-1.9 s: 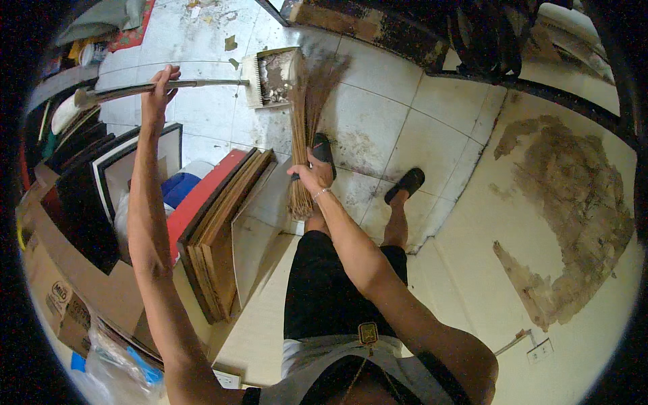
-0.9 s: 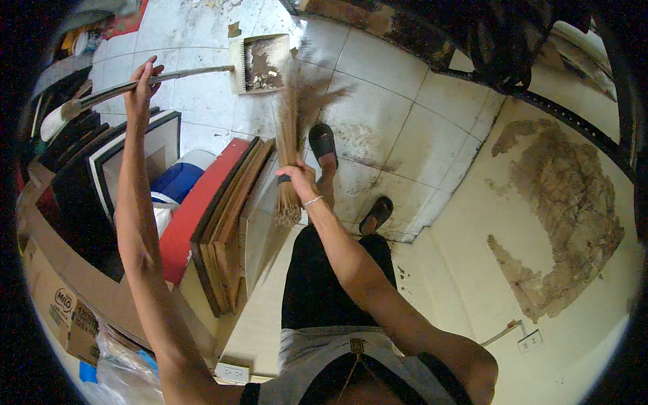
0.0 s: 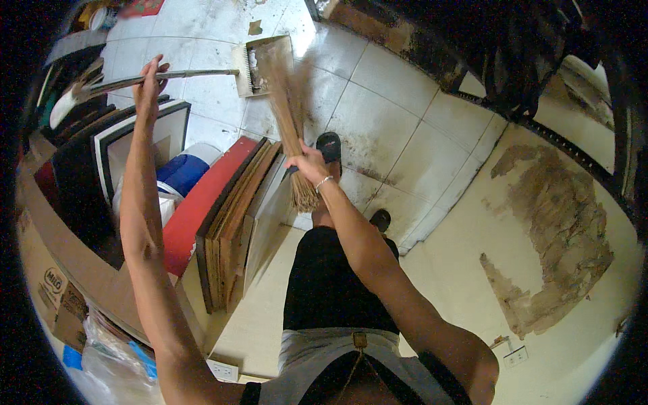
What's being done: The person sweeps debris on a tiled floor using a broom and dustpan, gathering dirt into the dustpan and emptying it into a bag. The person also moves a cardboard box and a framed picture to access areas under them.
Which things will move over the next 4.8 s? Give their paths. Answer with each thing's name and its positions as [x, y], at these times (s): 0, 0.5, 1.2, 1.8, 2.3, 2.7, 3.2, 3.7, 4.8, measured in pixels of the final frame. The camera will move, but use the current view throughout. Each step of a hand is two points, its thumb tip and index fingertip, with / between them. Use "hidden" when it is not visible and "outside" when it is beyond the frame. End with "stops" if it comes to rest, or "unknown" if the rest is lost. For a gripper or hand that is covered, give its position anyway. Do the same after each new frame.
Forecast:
brown stick broom: [291, 132] [415, 151] [383, 220] [365, 253] [373, 284] [350, 254] [338, 249] [331, 256] [426, 287]
long-handled white dustpan: [259, 67] [253, 59] [249, 52] [313, 123] [333, 151] [335, 154] [330, 153] [325, 155] [325, 155]
left hand: [153, 62]/[160, 58] [125, 73]/[143, 76] [93, 117]/[125, 111] [231, 130]/[239, 126] [247, 155]/[254, 160] [262, 158]/[267, 168] [290, 160]/[281, 156] [288, 207]/[279, 185] [418, 288]/[418, 282]
right hand: [291, 165]/[300, 143] [443, 221]/[442, 188] [450, 214]/[456, 199] [341, 257]/[353, 254] [364, 274]/[364, 276] [328, 259]/[332, 251] [317, 251]/[324, 248] [314, 255]/[323, 257] [410, 297]/[406, 287]

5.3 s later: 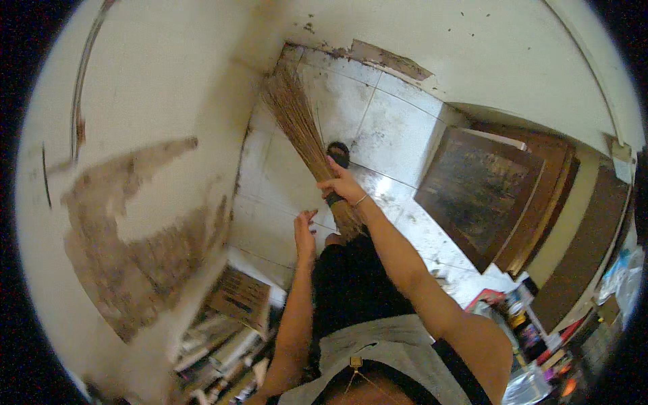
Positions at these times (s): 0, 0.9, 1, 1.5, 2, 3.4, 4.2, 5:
brown stick broom: [312, 152] [341, 134] [295, 135] [298, 127] [342, 150] [419, 171] [402, 195] [388, 191]
thin stained board panel: [478, 194] [478, 194] [478, 194] [478, 194] [478, 194] [478, 194] [478, 194] [476, 226]
left hand: [300, 215]/[312, 212] [207, 148]/[211, 156] [206, 150]/[208, 157] [202, 160]/[203, 167] [229, 153]/[227, 159] [333, 54]/[321, 61] [445, 112]/[438, 108] [513, 206]/[513, 211]
right hand: [319, 185]/[324, 159] [326, 161]/[332, 155] [285, 173]/[295, 164] [294, 162]/[296, 160] [332, 181]/[333, 177] [406, 173]/[399, 169] [382, 203]/[379, 199] [360, 209]/[365, 202]

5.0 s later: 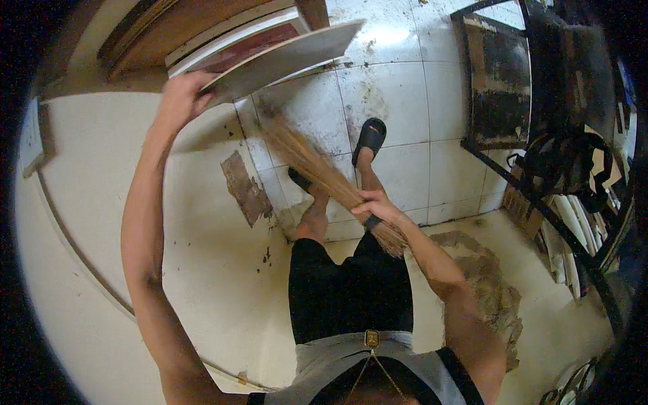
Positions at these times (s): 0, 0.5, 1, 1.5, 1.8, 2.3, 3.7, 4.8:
brown stick broom: [329, 180] [354, 122] [346, 132] [377, 168] [382, 131] [342, 205] [387, 213] [360, 234]
thin stained board panel: [283, 61] [197, 77] [218, 70] [246, 63] [249, 56] stops
left hand: [206, 94]/[210, 83] [120, 129]/[114, 130] [133, 119]/[129, 117] [177, 79]/[175, 76] [181, 59]/[174, 46] [226, 93]/[188, 82] [378, 305]/[376, 301] [381, 302]/[377, 298]
right hand: [355, 211]/[351, 193] [368, 146]/[369, 134] [356, 157]/[358, 142] [399, 215]/[399, 192] [399, 161]/[403, 149] [375, 244]/[376, 221] [423, 238]/[415, 222] [379, 248]/[379, 239]

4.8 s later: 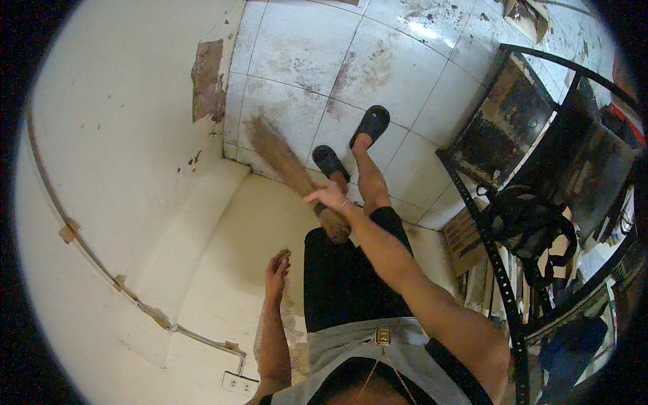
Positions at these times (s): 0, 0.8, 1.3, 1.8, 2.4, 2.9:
brown stick broom: [297, 177] [482, 104] [391, 246] [447, 22] [377, 180] [393, 105]
left hand: [285, 260]/[284, 253] [271, 229]/[269, 221] [261, 67]/[261, 66] [242, 29]/[241, 32] [233, 26]/[234, 25] [250, 24]/[251, 23]
right hand: [309, 202]/[312, 193] [480, 144]/[486, 128] [379, 252]/[374, 251] outside/[430, 14] [322, 213]/[345, 207] [364, 80]/[370, 80]

